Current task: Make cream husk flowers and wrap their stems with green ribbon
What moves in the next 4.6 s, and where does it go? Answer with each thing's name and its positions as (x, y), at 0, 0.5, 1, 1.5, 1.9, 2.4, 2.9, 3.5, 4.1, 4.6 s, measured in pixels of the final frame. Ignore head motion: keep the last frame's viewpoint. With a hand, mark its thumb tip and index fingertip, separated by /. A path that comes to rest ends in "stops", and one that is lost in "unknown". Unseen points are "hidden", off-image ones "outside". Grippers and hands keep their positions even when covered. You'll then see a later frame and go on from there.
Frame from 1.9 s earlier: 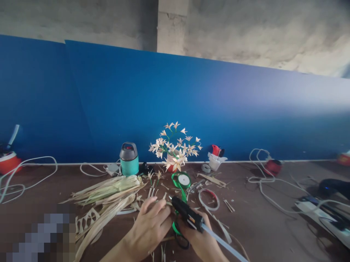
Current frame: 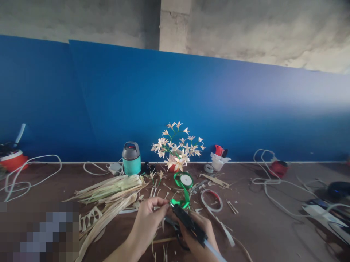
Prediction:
black hot glue gun: (189, 224) (189, 223) (190, 224) (190, 223) (192, 225) (188, 224) (189, 225) (191, 224) (211, 209) (192, 231)
cream husk flower with stem: (164, 218) (164, 218) (164, 218) (164, 218) (163, 217) (163, 209) (163, 209) (163, 207) (158, 222) (162, 223)
right hand: (180, 222)/(183, 230) (180, 220)/(182, 230) (181, 221)/(182, 229) (181, 222)/(183, 230) (182, 222)/(183, 229) (180, 222)/(186, 233) (181, 222)/(185, 232) (182, 220)/(187, 230) (208, 212)/(208, 203) (189, 241)/(188, 233)

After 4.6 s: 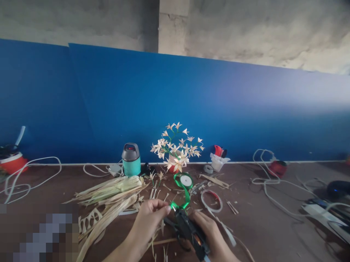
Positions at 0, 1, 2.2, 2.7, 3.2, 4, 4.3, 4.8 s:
black hot glue gun: (191, 231) (191, 234) (221, 210) (220, 213) (219, 215) (219, 220) stops
cream husk flower with stem: (162, 224) (162, 230) (159, 222) (164, 209) (158, 213) (163, 205) (163, 208) (168, 205)
green ribbon: (181, 206) (182, 207) (179, 207) (181, 207) (177, 201) (173, 203) (173, 207) (173, 212)
left hand: (171, 207)/(170, 209) (174, 211)/(173, 215) (169, 205)/(167, 208) (170, 208)/(170, 213) (167, 201)/(166, 204) (168, 202)/(168, 205) (167, 206)/(170, 208) (168, 210)/(170, 212)
right hand: (189, 242)/(188, 234) (188, 245)/(189, 232) (228, 217)/(224, 214) unknown

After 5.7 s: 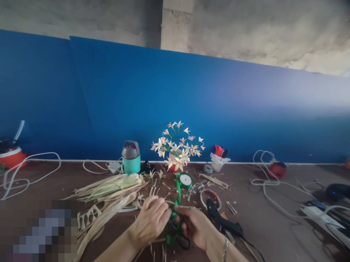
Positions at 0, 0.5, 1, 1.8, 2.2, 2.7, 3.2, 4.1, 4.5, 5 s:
cream husk flower with stem: (171, 204) (171, 204) (160, 211) (165, 218) (165, 218) (166, 210) (164, 218) (161, 217) (162, 223) (163, 235)
green ribbon: (176, 212) (178, 207) (178, 200) (172, 199) (173, 202) (173, 203) (171, 202) (169, 203) (173, 207) (170, 203)
left hand: (168, 215)/(170, 214) (166, 210)/(169, 213) (169, 201)/(168, 204) (170, 202)/(166, 209) (174, 202)/(169, 208) (170, 204)/(171, 206) (170, 206)/(169, 206) (168, 202)/(170, 200) (172, 210)/(171, 209) (176, 212)/(171, 217)
right hand: (174, 208)/(177, 212) (180, 207)/(179, 206) (187, 196)/(180, 186) (172, 199)/(171, 206) (173, 200)/(173, 205) (172, 201)/(172, 207) (172, 203)/(171, 208) (172, 203)/(171, 210) (171, 201)/(170, 200) (171, 203)/(172, 211)

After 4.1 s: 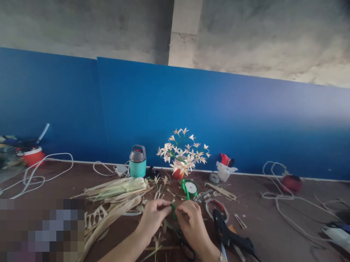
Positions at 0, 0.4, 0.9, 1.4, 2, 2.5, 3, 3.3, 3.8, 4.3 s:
cream husk flower with stem: (165, 223) (166, 230) (168, 240) (164, 221) (162, 202) (164, 220) stops
left hand: (173, 208)/(175, 206) (176, 216)/(175, 215) (181, 218)/(176, 223) (169, 198)/(168, 206) (163, 194)/(165, 199) (170, 202)/(170, 207) (172, 200)/(172, 207) (172, 202)/(171, 207) (173, 209)/(172, 208) (174, 208)/(174, 205)
right hand: (176, 209)/(175, 217) (176, 207)/(175, 206) (176, 208)/(177, 217) (175, 207)/(173, 205) (182, 203)/(181, 198) (176, 208)/(176, 219) (177, 207)/(175, 215) (175, 208)/(175, 211) (177, 205)/(176, 207) (176, 205)/(180, 216)

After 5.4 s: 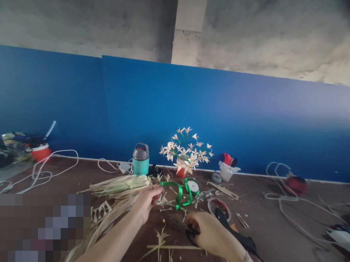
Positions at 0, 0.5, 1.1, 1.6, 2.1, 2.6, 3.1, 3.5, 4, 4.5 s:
cream husk flower with stem: (162, 199) (159, 193) (169, 204) (174, 207) (174, 206) (175, 207) stops
green ribbon: (179, 192) (173, 187) (178, 189) (178, 190) (180, 188) (177, 189) stops
black scissors: (190, 231) (197, 228) (185, 215) (182, 215) (182, 213) (183, 213) stops
left hand: (164, 190)/(162, 190) (157, 184)/(157, 183) (165, 194)/(164, 192) (170, 198)/(165, 197) stops
right hand: (198, 235)/(186, 228) (193, 229)/(187, 220) (178, 215)/(176, 206) (176, 215)/(173, 204) (176, 213)/(174, 207) (177, 213)/(175, 206) stops

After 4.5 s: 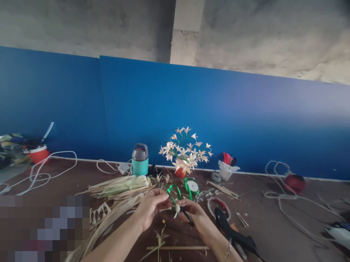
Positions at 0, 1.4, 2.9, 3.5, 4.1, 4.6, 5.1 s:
cream husk flower with stem: (176, 207) (179, 210) (176, 209) (172, 211) (175, 216) stops
left hand: (170, 196)/(166, 198) (170, 199)/(165, 202) (168, 197)/(165, 198) (166, 198)/(166, 197) (169, 203)/(167, 203) stops

